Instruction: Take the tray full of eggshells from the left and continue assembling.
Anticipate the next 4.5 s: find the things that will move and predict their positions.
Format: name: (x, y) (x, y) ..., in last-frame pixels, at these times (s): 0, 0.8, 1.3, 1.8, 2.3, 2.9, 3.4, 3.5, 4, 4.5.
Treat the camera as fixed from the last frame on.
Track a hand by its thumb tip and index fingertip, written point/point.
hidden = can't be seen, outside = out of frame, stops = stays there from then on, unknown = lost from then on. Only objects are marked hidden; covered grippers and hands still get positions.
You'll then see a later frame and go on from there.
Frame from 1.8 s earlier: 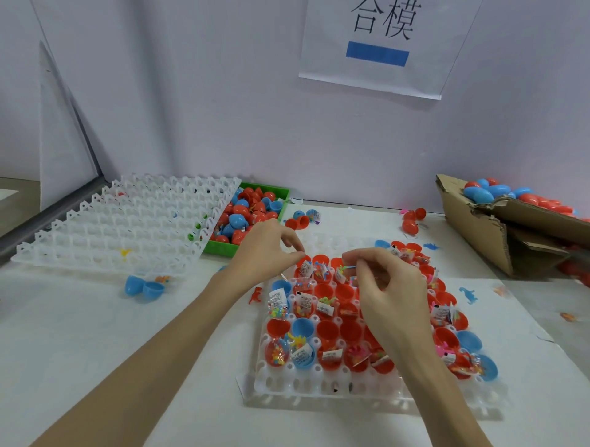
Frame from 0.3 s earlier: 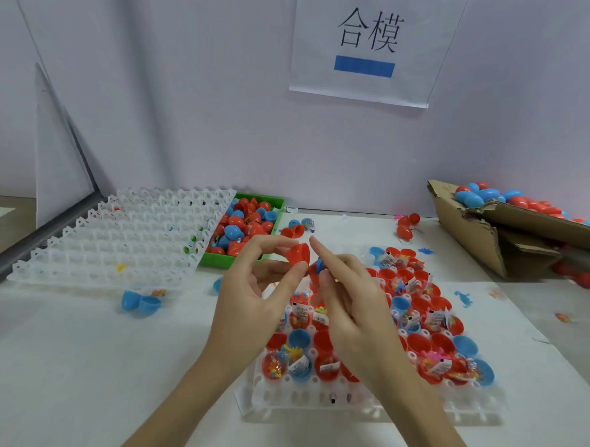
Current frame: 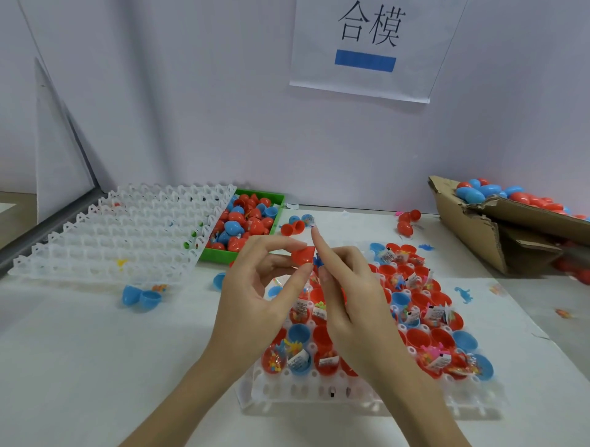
red plastic eggshell: (306, 259) (312, 257) (304, 264) (307, 260) (304, 260) (311, 273) (315, 265) (316, 267) (317, 269) (310, 274)
left hand: (310, 266)/(303, 244) (306, 259)/(302, 241) (299, 262)/(287, 249) (295, 257)/(302, 240) (302, 265)/(296, 246) (319, 275)/(302, 278) (312, 265)/(308, 256) (312, 265)/(311, 256) (324, 276)/(312, 262) (324, 285)/(302, 271)
right hand: (320, 276)/(315, 228) (316, 267)/(314, 257) (298, 280)/(311, 255) (305, 273)/(315, 245) (308, 276)/(307, 241) (308, 289)/(304, 261) (295, 285)/(310, 237) (296, 283)/(310, 245) (304, 286)/(311, 253) (298, 293)/(304, 263)

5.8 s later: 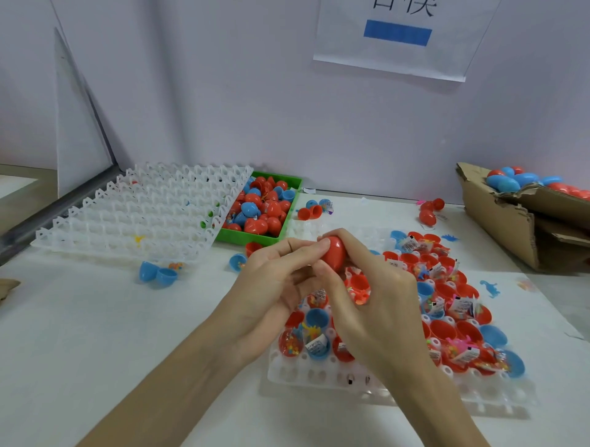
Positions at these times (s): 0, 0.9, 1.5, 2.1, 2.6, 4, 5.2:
red plastic eggshell: (333, 253) (333, 240) (335, 242) (342, 253) (334, 254) (544, 150) hidden
red plastic eggshell: hidden hidden hidden hidden hidden (348, 251) (323, 253)
left hand: (323, 244)/(327, 249) (316, 230)/(328, 222) (326, 245)/(323, 228) (346, 263)/(326, 262) (345, 257)/(330, 244) (291, 220)/(314, 269) (337, 268)/(324, 236)
right hand: (318, 262)/(321, 235) (335, 254)/(341, 224) (346, 255)/(353, 213) (332, 265)/(330, 243) (322, 271)/(328, 224) (517, 135)/(493, 138) (335, 246)/(333, 250)

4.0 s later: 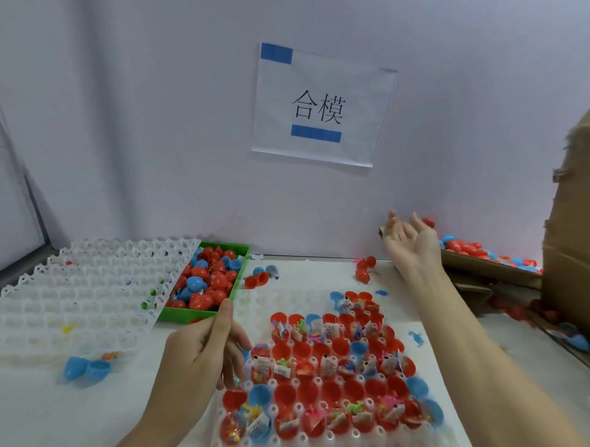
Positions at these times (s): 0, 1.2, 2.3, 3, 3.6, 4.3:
red plastic eggshell: (280, 326) (258, 331) (262, 326) (255, 327) (259, 329) (254, 327)
left hand: (227, 304)/(250, 348) (273, 343)/(259, 313) (255, 327)/(261, 318) (251, 323)/(253, 315) (251, 324)/(257, 314) (247, 327)/(255, 312)
right hand: (408, 213)/(394, 213) (274, 317)/(273, 322) (283, 312)/(279, 304) (271, 322)/(264, 308) (260, 330)/(262, 310) (266, 330)/(261, 309)

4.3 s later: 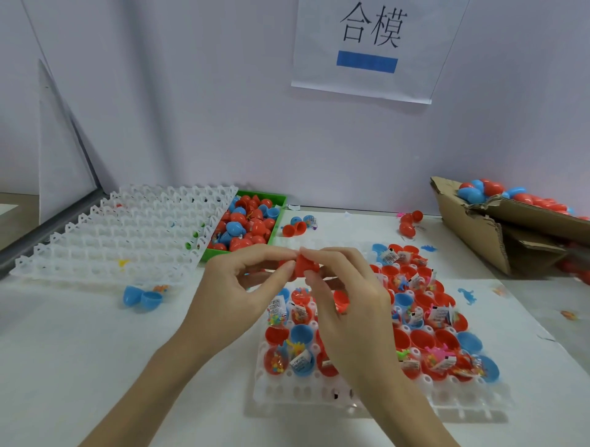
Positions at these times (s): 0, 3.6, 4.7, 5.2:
red plastic eggshell: (301, 265) (317, 264) hidden hidden
left hand: (290, 267)/(299, 253) (309, 262)/(310, 255) (281, 288)/(276, 288) (281, 283)/(281, 283)
right hand: (310, 271)/(305, 250) (308, 277)/(316, 240) (346, 265)/(329, 254) (304, 316)/(268, 315)

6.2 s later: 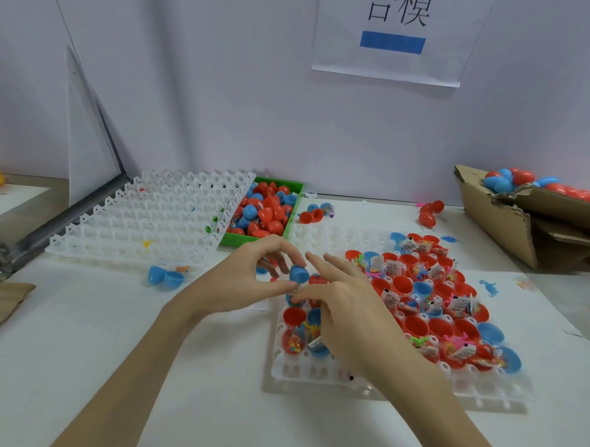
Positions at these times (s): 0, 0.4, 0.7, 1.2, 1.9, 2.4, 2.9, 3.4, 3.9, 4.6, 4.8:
blue plastic eggshell: (298, 281) (296, 278) (293, 254) (280, 249) (295, 257) (303, 265) (315, 262) stops
small colorful toy packet: (296, 298) (296, 298) (296, 298) (294, 303) (302, 249) (299, 272) (316, 270) (315, 271) (307, 270) (303, 271) (309, 269)
small white paper label: hidden hidden (294, 257) (280, 249) (295, 255) (303, 261) (315, 257) (311, 261) (302, 249) hidden hidden
left hand: (296, 283)/(302, 265) (295, 278)/(302, 257) (288, 247)/(290, 232) (273, 243)/(277, 232) (289, 250)/(294, 240) (301, 257)/(307, 244) (312, 256)/(313, 232) (310, 260)/(308, 252) (299, 250)/(293, 249) (303, 256)/(312, 244) (302, 251)/(312, 244)
right hand: (313, 306)/(281, 286) (320, 279)/(295, 260) (307, 273)/(306, 240) (300, 294)/(290, 290) (313, 250)/(309, 242) (304, 274)/(307, 265) (317, 271)/(324, 264) (322, 271)/(320, 264) (314, 268)/(313, 261) (311, 270)/(312, 264) (317, 267)/(318, 264)

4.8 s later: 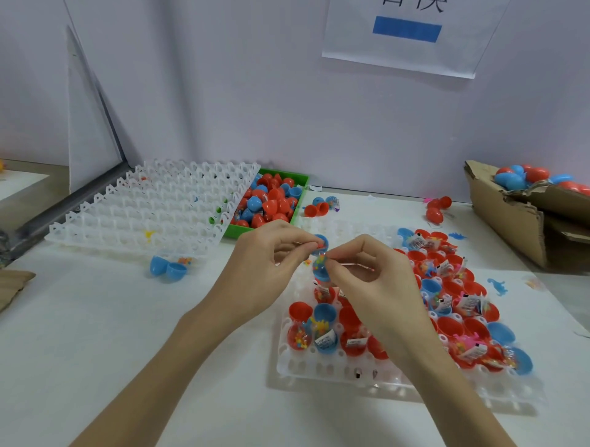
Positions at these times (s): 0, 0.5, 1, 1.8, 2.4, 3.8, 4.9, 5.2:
blue plastic eggshell: (321, 258) (320, 258) (327, 265) (320, 256) (333, 246) (328, 239) (331, 234) (325, 244)
small colorful toy packet: (319, 264) (323, 262) (347, 241) (322, 238) hidden hidden hidden hidden
left hand: (310, 244)/(320, 237) (319, 248)/(322, 239) (333, 251)/(325, 234) (314, 238)/(315, 233) (325, 249)/(330, 236) (321, 244)/(329, 218) (322, 244)/(331, 213) (325, 255)/(325, 218)
right hand: (326, 262)/(327, 259) (328, 259)/(332, 257) (355, 240)/(359, 238) (323, 255)/(328, 238) (335, 254)/(331, 229) (343, 243)/(339, 224) (341, 240)/(341, 222) (336, 247)/(332, 227)

